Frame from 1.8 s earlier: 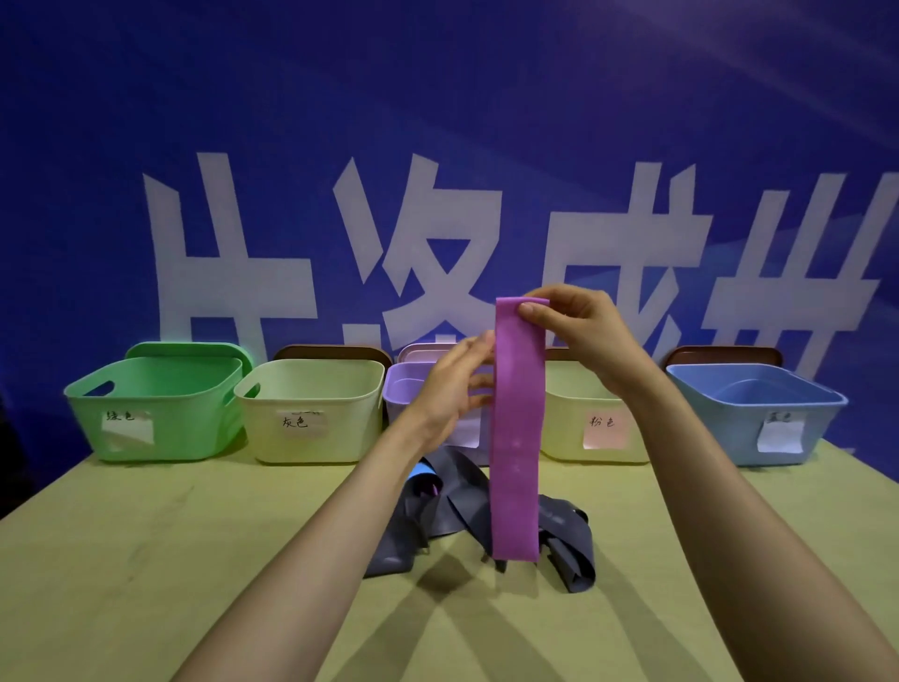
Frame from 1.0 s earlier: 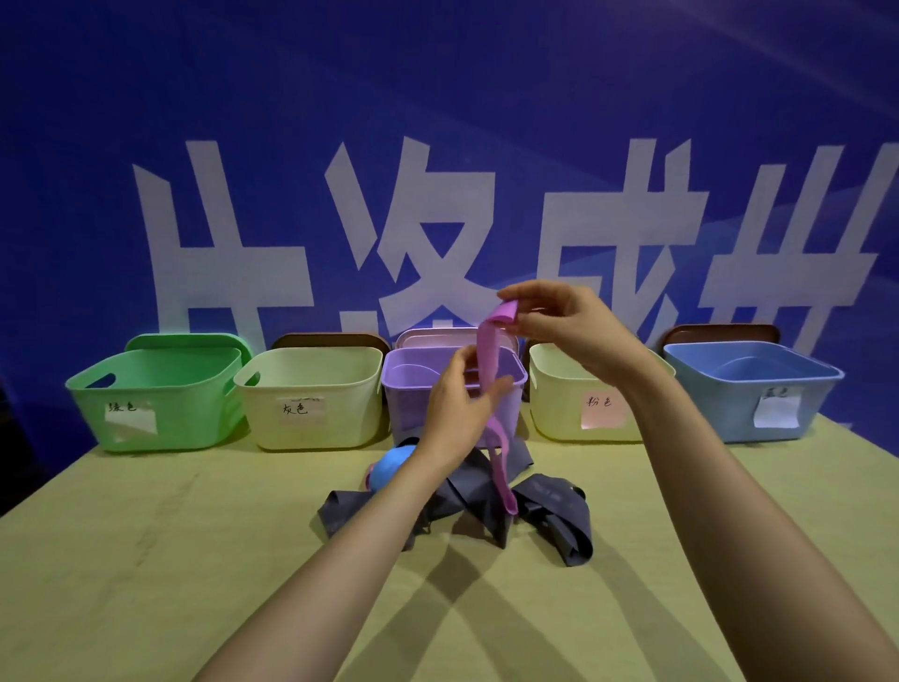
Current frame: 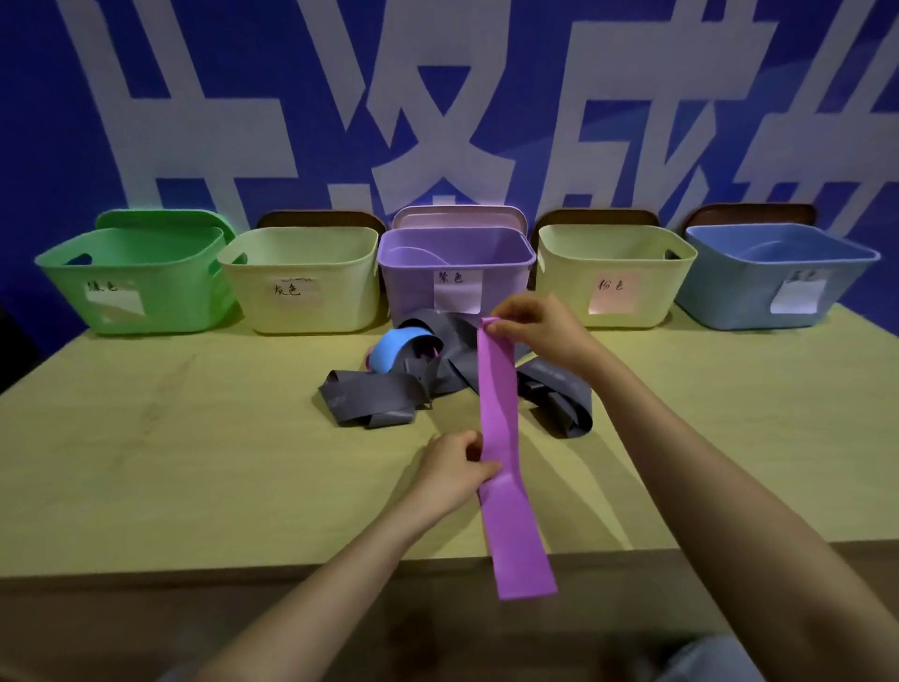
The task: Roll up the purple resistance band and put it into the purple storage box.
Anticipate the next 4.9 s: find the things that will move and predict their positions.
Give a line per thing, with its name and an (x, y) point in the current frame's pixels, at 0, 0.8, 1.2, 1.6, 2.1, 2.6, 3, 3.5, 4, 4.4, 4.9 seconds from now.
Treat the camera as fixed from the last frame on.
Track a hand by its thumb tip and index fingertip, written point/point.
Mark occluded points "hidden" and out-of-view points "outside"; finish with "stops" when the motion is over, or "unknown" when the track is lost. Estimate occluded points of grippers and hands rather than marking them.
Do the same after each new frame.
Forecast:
purple resistance band: (501, 457) (492, 454) (493, 445) (491, 445) (491, 440) (494, 438) (495, 437) (488, 433) (493, 434) (496, 435) (499, 429)
left hand: (502, 463)/(495, 454) (492, 358)/(492, 350) (494, 350)/(497, 349) (492, 345)/(496, 349) (493, 350)/(494, 349) (495, 359)/(493, 346) (496, 346)/(499, 349) (492, 353)/(489, 344) (496, 356)/(496, 354) (494, 364)/(504, 360) (485, 347)/(495, 352)
right hand: (489, 328)/(487, 329) (498, 346)/(491, 340) (500, 350)/(492, 343) (496, 349)/(490, 338) (501, 348)/(492, 343) (498, 357)/(496, 347) (497, 359)/(497, 347) (495, 356)/(492, 343) (500, 346)/(495, 341) (499, 354)/(495, 344) (492, 361)/(492, 337)

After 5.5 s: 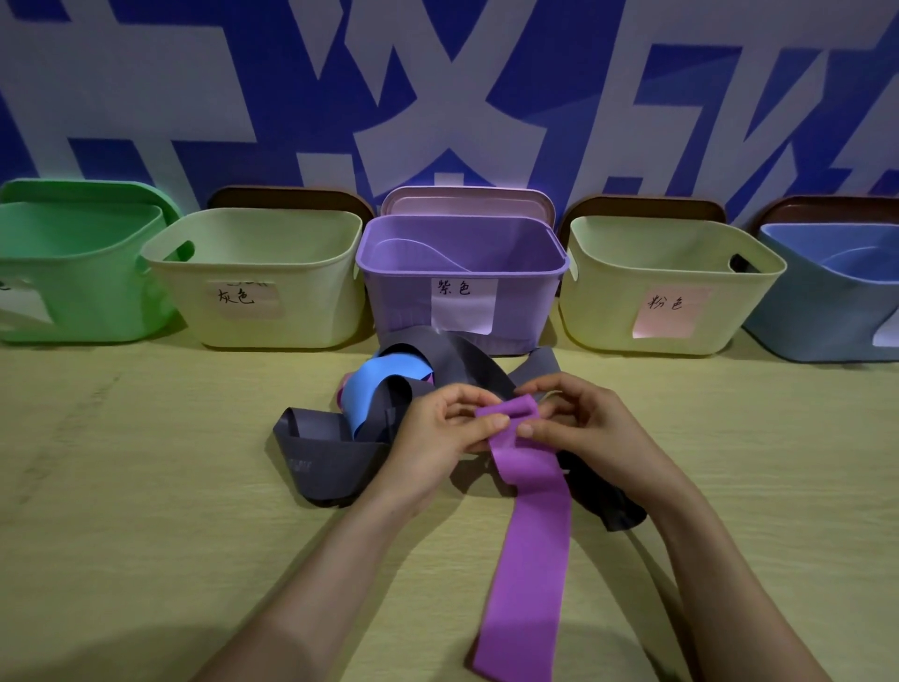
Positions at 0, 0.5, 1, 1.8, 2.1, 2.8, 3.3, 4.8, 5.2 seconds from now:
purple resistance band: (538, 523) (536, 520) (532, 522) (517, 519) (533, 511) (528, 503) (521, 502) (517, 464) (513, 459)
left hand: (506, 421)/(502, 404) (518, 409)/(510, 395) (515, 397)/(514, 408) (508, 399)/(517, 399) (502, 402)/(507, 393) (519, 407)/(516, 389) (526, 416)/(526, 400) (521, 412)/(528, 402) (509, 394)/(523, 389)
right hand: (518, 426)/(515, 395) (522, 398)/(512, 396) (519, 408)/(504, 399) (515, 427)/(510, 381) (523, 421)/(524, 379) (532, 393)/(514, 389) (527, 420)/(520, 401) (526, 422)/(525, 400) (520, 412)/(509, 377)

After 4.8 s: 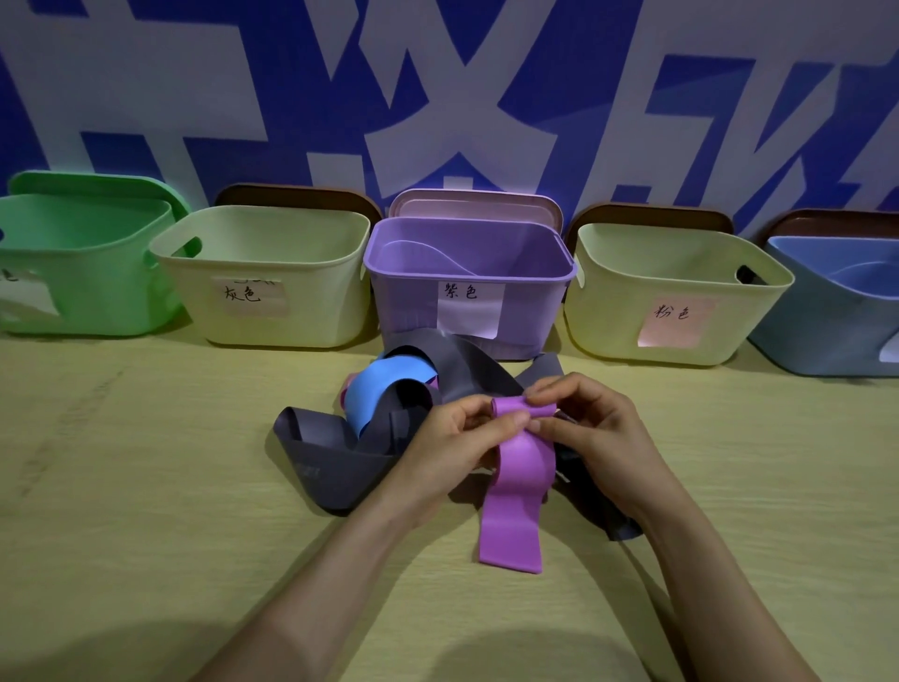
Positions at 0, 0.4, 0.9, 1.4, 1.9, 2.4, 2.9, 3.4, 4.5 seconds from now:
purple resistance band: (521, 471) (517, 465) (514, 459) (521, 445) (522, 441) (515, 436) (520, 430) (514, 431) (517, 401)
left hand: (527, 418)/(533, 408) (515, 400)/(529, 395) (515, 427)/(523, 391) (514, 419)/(523, 404) (514, 402)/(525, 398) (513, 419)/(515, 379) (513, 422)/(516, 404) (512, 405)/(514, 398) (519, 425)/(514, 388)
right hand: (532, 429)/(531, 407) (526, 418)/(515, 383) (530, 411)/(512, 399) (530, 413)/(523, 389) (526, 422)/(522, 378) (524, 416)/(516, 387) (529, 409)/(519, 385) (520, 427)/(513, 389) (534, 400)/(518, 381)

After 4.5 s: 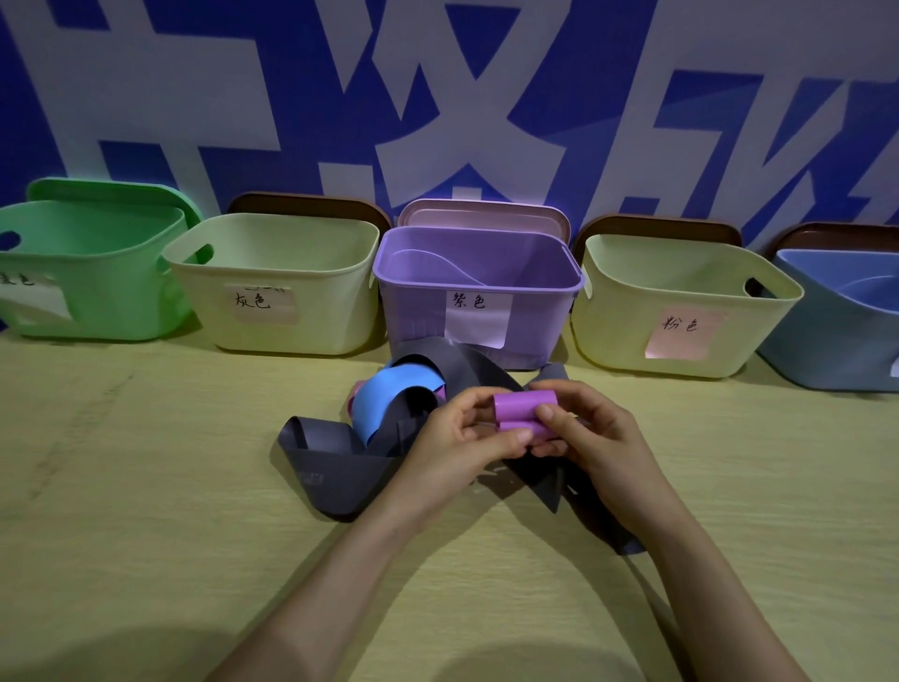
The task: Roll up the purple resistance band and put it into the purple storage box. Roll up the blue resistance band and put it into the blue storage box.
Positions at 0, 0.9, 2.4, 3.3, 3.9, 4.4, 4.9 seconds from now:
purple resistance band: (524, 412) (524, 402) (473, 204) (464, 303) stops
blue resistance band: (385, 391) (385, 391) (385, 391) (385, 391) (385, 391) (385, 391) (393, 414)
pink resistance band: hidden hidden (362, 397) (362, 397) (362, 397) (378, 387) (395, 377)
purple resistance band: hidden hidden (444, 401) (444, 401) (444, 401) (444, 401) (374, 383)
left hand: (526, 436)/(521, 398) (519, 420)/(518, 396) (462, 217)/(456, 212) (436, 296)/(438, 310) (441, 269)/(442, 281) (361, 229)/(368, 211) (397, 404)/(374, 380)
right hand: (542, 411)/(525, 392) (536, 419)/(543, 374) (472, 212)/(485, 199) (463, 309)/(474, 301) (475, 285)/(477, 297) (433, 222)/(422, 220) (411, 407)/(397, 372)

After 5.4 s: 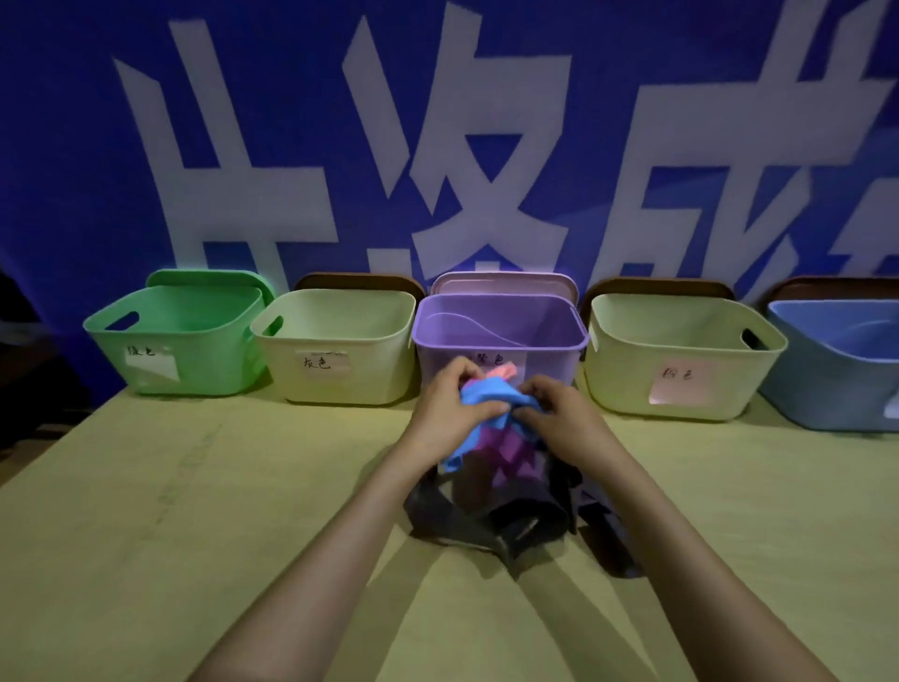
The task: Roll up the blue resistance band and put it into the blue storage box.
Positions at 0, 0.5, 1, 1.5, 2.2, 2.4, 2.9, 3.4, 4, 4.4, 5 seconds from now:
blue resistance band: (489, 405) (529, 310) (569, 350) (545, 329) (511, 349) (531, 367) (528, 365) (568, 375) (517, 382) (534, 353) (512, 364)
pink resistance band: (499, 374) (468, 353) (449, 397) (439, 426) stops
purple resistance band: (506, 450) (519, 393) (471, 455) (473, 472) stops
left hand: (506, 409)/(483, 387) (498, 324)/(484, 326) (464, 351)/(441, 369) (550, 353)/(513, 297) (523, 335)/(497, 347) (492, 316)/(480, 329) (456, 327)/(451, 306) (472, 333)/(476, 298) (514, 289)/(513, 274) (531, 219)/(513, 204) (510, 261)/(515, 253)
right hand: (514, 412)/(511, 406) (573, 287)/(556, 289) (597, 283)/(576, 284) (536, 269)/(542, 293) (545, 248)/(524, 275) (568, 251)/(551, 272) (595, 277)/(573, 265) (609, 306)/(609, 300) (531, 294)/(534, 280) (551, 211)/(544, 199) (550, 246)/(545, 225)

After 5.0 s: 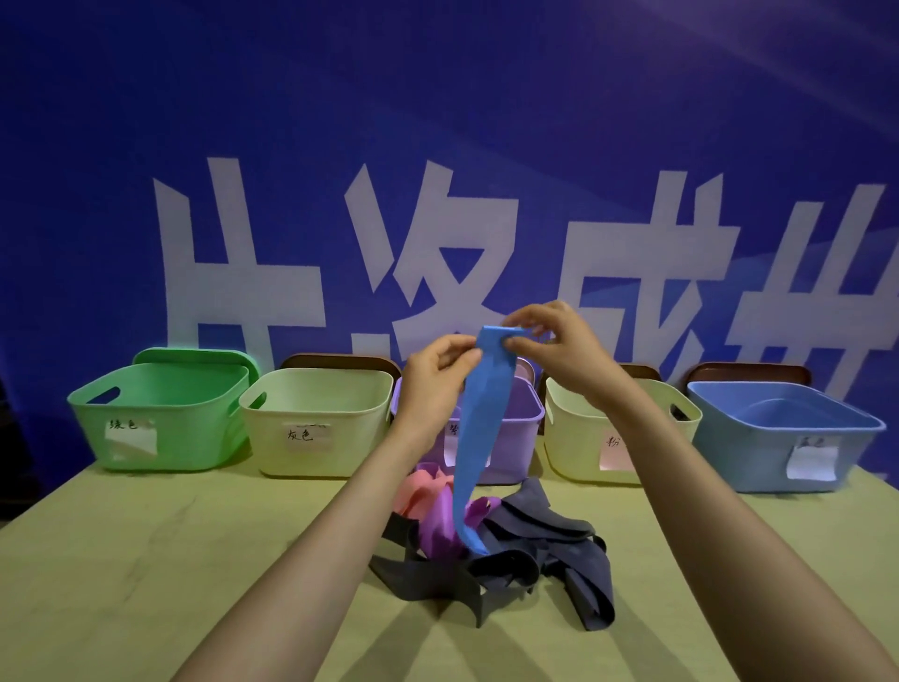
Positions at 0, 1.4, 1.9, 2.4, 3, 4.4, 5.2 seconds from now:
blue resistance band: (479, 426) (476, 600) stops
left hand: (475, 348)/(479, 342) (478, 563)/(476, 555) (487, 556)/(467, 501) (480, 490)/(479, 484) (474, 488)/(481, 497) (473, 490)/(476, 490) (482, 506)/(484, 492)
right hand: (504, 337)/(500, 323) (502, 485)/(501, 486) (500, 487)/(498, 483) (489, 483)/(482, 480) (482, 497)/(475, 494) (478, 509)/(479, 487) (488, 493)/(485, 487)

